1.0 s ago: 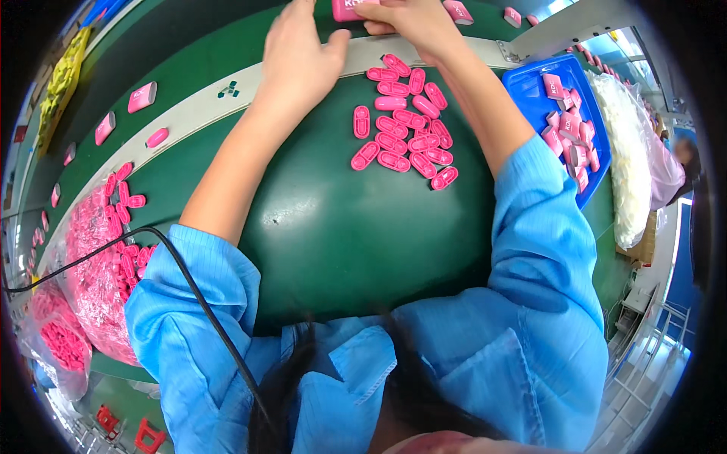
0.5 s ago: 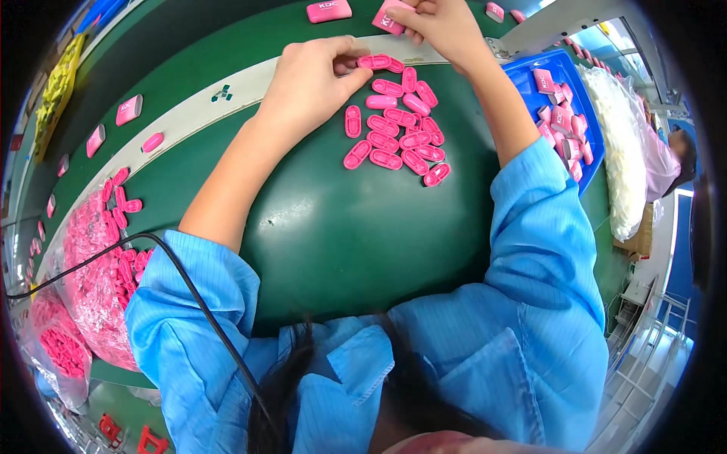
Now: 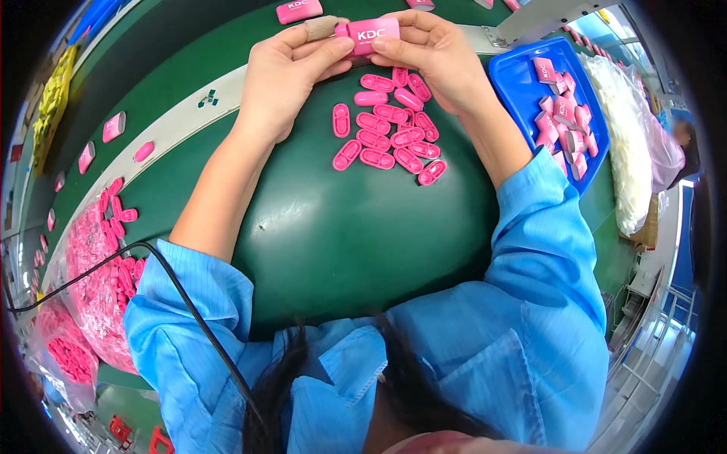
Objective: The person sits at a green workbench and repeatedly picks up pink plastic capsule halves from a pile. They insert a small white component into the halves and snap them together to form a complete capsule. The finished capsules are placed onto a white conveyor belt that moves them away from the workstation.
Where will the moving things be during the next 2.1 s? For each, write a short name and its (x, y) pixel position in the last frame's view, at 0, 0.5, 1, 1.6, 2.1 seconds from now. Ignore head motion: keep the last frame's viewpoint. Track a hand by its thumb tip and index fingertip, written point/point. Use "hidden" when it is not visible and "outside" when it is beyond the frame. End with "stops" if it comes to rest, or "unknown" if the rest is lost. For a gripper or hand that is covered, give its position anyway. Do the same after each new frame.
pink KDC case: (374, 35) (364, 37) (349, 4) (324, 8) (324, 8)
pink KDC case: (420, 3) (420, 3) (405, 13) (390, 23) (380, 33)
pink oval plastic cap: (384, 59) (384, 59) (384, 59) (357, 34) (352, 32)
left hand: (347, 39)/(343, 28) (352, 58)/(341, 35) (343, 44)/(353, 25) (356, 41)/(352, 27) (361, 40)/(357, 25)
right hand: (380, 40)/(374, 23) (375, 44)/(375, 25) outside (395, 26)/(388, 11) (391, 40)/(384, 19)

